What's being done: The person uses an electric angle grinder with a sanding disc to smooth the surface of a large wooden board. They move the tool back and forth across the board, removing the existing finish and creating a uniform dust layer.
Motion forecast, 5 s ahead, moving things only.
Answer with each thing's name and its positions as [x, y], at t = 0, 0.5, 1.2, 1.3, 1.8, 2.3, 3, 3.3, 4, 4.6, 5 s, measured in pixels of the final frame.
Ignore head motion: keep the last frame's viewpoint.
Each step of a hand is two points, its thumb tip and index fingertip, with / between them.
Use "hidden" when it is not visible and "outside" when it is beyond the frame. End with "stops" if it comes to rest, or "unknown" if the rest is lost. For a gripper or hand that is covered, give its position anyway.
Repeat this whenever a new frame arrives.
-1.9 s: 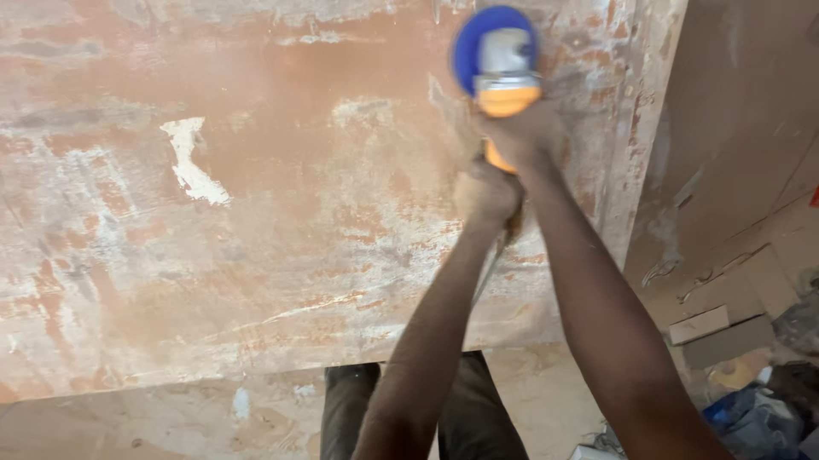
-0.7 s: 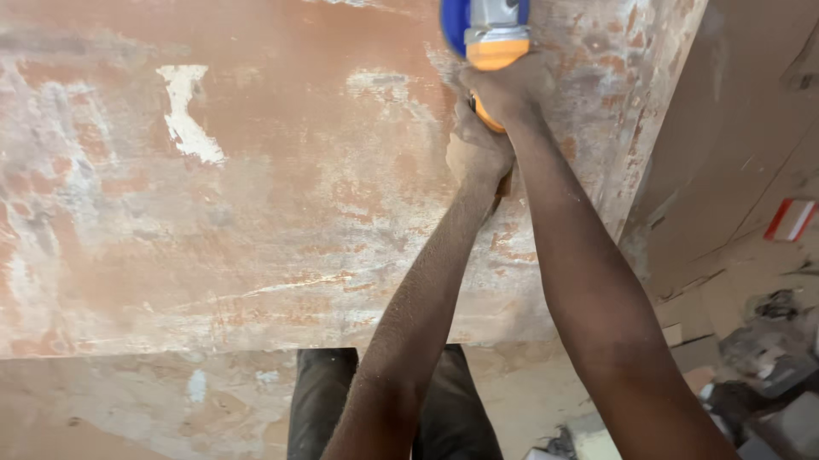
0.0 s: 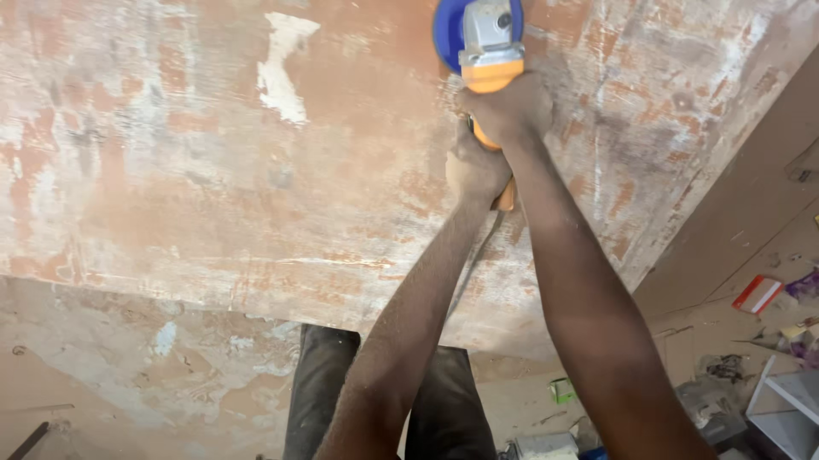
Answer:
orange angle grinder with blue sanding disc: [493, 83] [425, 55] [375, 20] [340, 22] [425, 69] [394, 24] outside outside [324, 1] [447, 73] [443, 77]
left hand: [521, 136]/[478, 124] [457, 105]/[419, 93] [411, 87]/[373, 71] [376, 92]/[346, 77] [445, 122]/[420, 104] [417, 86]/[395, 76] [344, 70]/[316, 53] [297, 47]/[282, 63] [347, 72]/[329, 75] [453, 146]/[423, 129] [448, 146]/[423, 143]
right hand: [461, 97]/[490, 87] [396, 69]/[432, 53] [339, 26]/[379, 4] [310, 30]/outside [390, 75]/[430, 62] [361, 30]/[407, 19] [264, 10]/outside outside [304, 25]/[346, 10] [414, 65]/[451, 70] [410, 76]/[446, 70]

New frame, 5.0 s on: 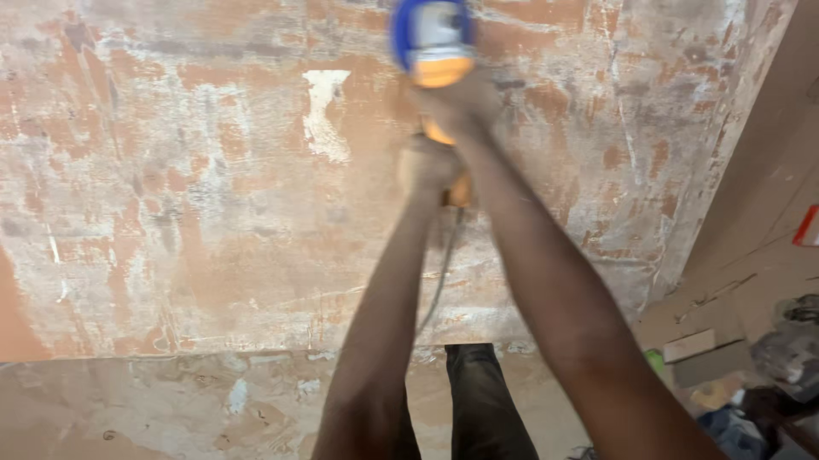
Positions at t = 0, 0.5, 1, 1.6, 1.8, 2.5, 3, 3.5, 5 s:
orange angle grinder with blue sanding disc: [443, 79] [444, 40] [589, 26] [481, 39] [578, 51] [447, 151] [388, 116] [407, 174] [366, 196]
left hand: [464, 144]/[436, 148] [448, 114]/[435, 122] [592, 95]/[547, 99] [497, 104]/[481, 119] [573, 111]/[545, 105] [495, 181]/[457, 180] [438, 150]/[409, 152] [434, 213]/[407, 205] [405, 235]/[375, 227]
right hand: [412, 87]/[444, 72] [415, 52]/[455, 36] [556, 32]/[595, 22] [462, 54]/[508, 28] [535, 56]/[570, 36] [428, 165]/[452, 143] [369, 141]/[394, 111] [380, 191]/[407, 148] [350, 217]/[361, 192]

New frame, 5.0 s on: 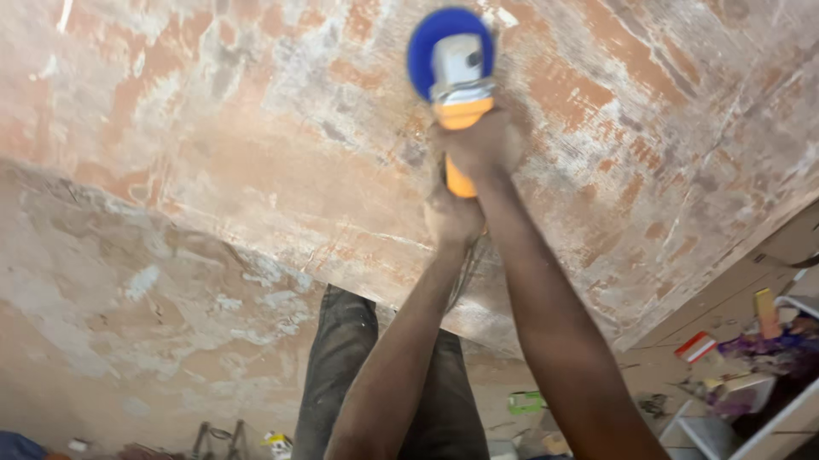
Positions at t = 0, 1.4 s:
orange angle grinder with blue sanding disc: [463, 118] [410, 92]
left hand: [481, 177]/[448, 154] [406, 167]/[394, 147]
right hand: [434, 130]/[457, 111] [378, 105]/[388, 99]

